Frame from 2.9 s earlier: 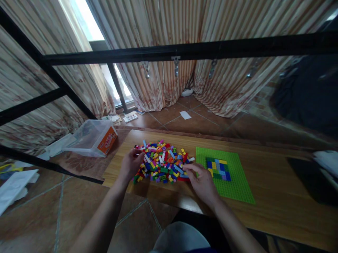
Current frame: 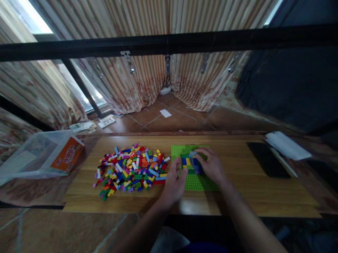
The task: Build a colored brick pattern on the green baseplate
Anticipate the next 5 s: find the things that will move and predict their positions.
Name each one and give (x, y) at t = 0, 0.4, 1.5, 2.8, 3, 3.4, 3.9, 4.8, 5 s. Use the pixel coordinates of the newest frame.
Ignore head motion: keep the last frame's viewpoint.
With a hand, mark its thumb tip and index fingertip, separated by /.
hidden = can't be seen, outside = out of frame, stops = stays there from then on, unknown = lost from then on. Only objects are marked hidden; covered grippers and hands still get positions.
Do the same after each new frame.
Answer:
left hand: (187, 169)/(182, 159) (187, 167)/(181, 156) (190, 153)/(193, 151) (193, 154)/(194, 149) (194, 156)/(196, 153) (195, 166)/(198, 165) (195, 167)/(197, 166) (190, 165)/(193, 160) (191, 165)/(194, 161)
right hand: (197, 154)/(194, 152) (195, 154)/(193, 151) (194, 156)/(191, 155) (232, 162)/(230, 158) stops

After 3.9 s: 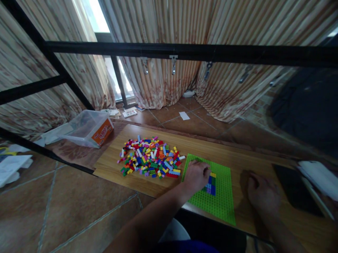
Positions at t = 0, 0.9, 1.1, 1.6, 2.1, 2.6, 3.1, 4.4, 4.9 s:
left hand: (209, 171)/(211, 171) (204, 167)/(208, 164) (205, 168)/(209, 165) (205, 168)/(210, 166) (203, 165)/(207, 161) (209, 171)/(208, 165) (210, 175)/(213, 172) (207, 173)/(211, 169) (210, 205)/(211, 184)

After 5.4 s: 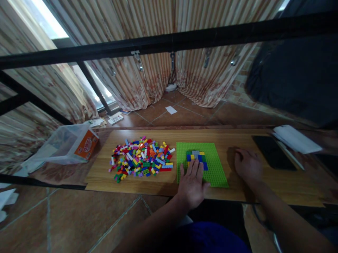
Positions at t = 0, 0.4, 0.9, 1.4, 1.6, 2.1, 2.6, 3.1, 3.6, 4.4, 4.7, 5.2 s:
left hand: (210, 185)/(205, 165) (175, 168)/(177, 160) (168, 170)/(167, 165) (166, 169)/(166, 165) (161, 166)/(160, 165) (153, 156)/(154, 152) (159, 154)/(160, 153) (160, 158)/(158, 151) (162, 158)/(161, 153) (160, 156)/(159, 159) (157, 156)/(156, 154) (155, 154)/(154, 156)

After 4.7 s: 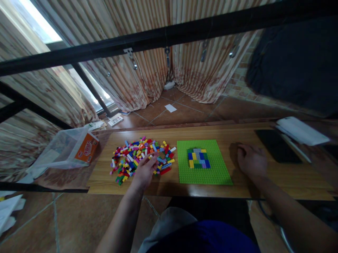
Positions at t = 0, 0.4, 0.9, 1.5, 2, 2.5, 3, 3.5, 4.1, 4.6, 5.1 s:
small purple brick: hidden hidden hidden hidden (153, 152) (155, 154) (156, 151) (156, 154) (158, 156) (159, 157) (165, 166)

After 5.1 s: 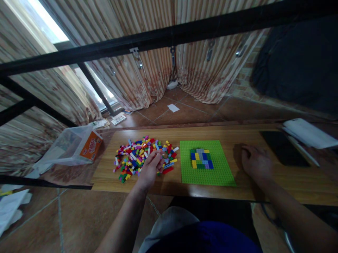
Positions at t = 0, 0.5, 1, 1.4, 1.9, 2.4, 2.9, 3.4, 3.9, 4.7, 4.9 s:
small purple brick: (168, 165) (176, 175) (187, 208) (192, 221) (187, 228) (187, 217) (183, 193) (162, 152) (159, 152) stops
small orange brick: hidden hidden hidden hidden hidden (187, 232) (162, 191) (152, 155) stops
left hand: (162, 154)/(164, 155) (177, 175)/(178, 174) (186, 207)/(191, 209) (189, 219)/(196, 225) (185, 233)/(192, 235) (185, 228)/(191, 237) (165, 195)/(167, 192) (153, 159)/(153, 156) (122, 167)/(125, 162) (135, 167)/(133, 161) (135, 165)/(133, 162)
right hand: (244, 151)/(243, 148) (244, 150)/(243, 148) (183, 216)/(176, 200) (189, 224)/(182, 216) (187, 229)/(179, 225) (188, 216)/(181, 226) (177, 194)/(178, 188) (163, 155)/(162, 152) (168, 170)/(168, 168) (165, 183)/(163, 182) (165, 184)/(164, 182)

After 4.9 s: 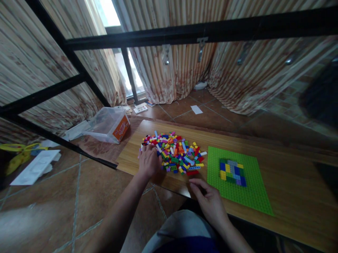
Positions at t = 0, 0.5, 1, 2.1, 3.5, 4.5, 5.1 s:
dark blue brick: hidden (162, 150) (207, 185) (262, 176) (241, 174) hidden hidden
left hand: (160, 156)/(158, 153) (163, 155)/(163, 149) (203, 191)/(209, 184) (202, 174)/(206, 172) (205, 175)/(210, 175) stops
right hand: (192, 184)/(188, 182) (194, 183)/(190, 181) (211, 187)/(208, 183) (262, 179)/(257, 175) (234, 169)/(237, 173) (236, 160)/(249, 157) (233, 161)/(244, 158)

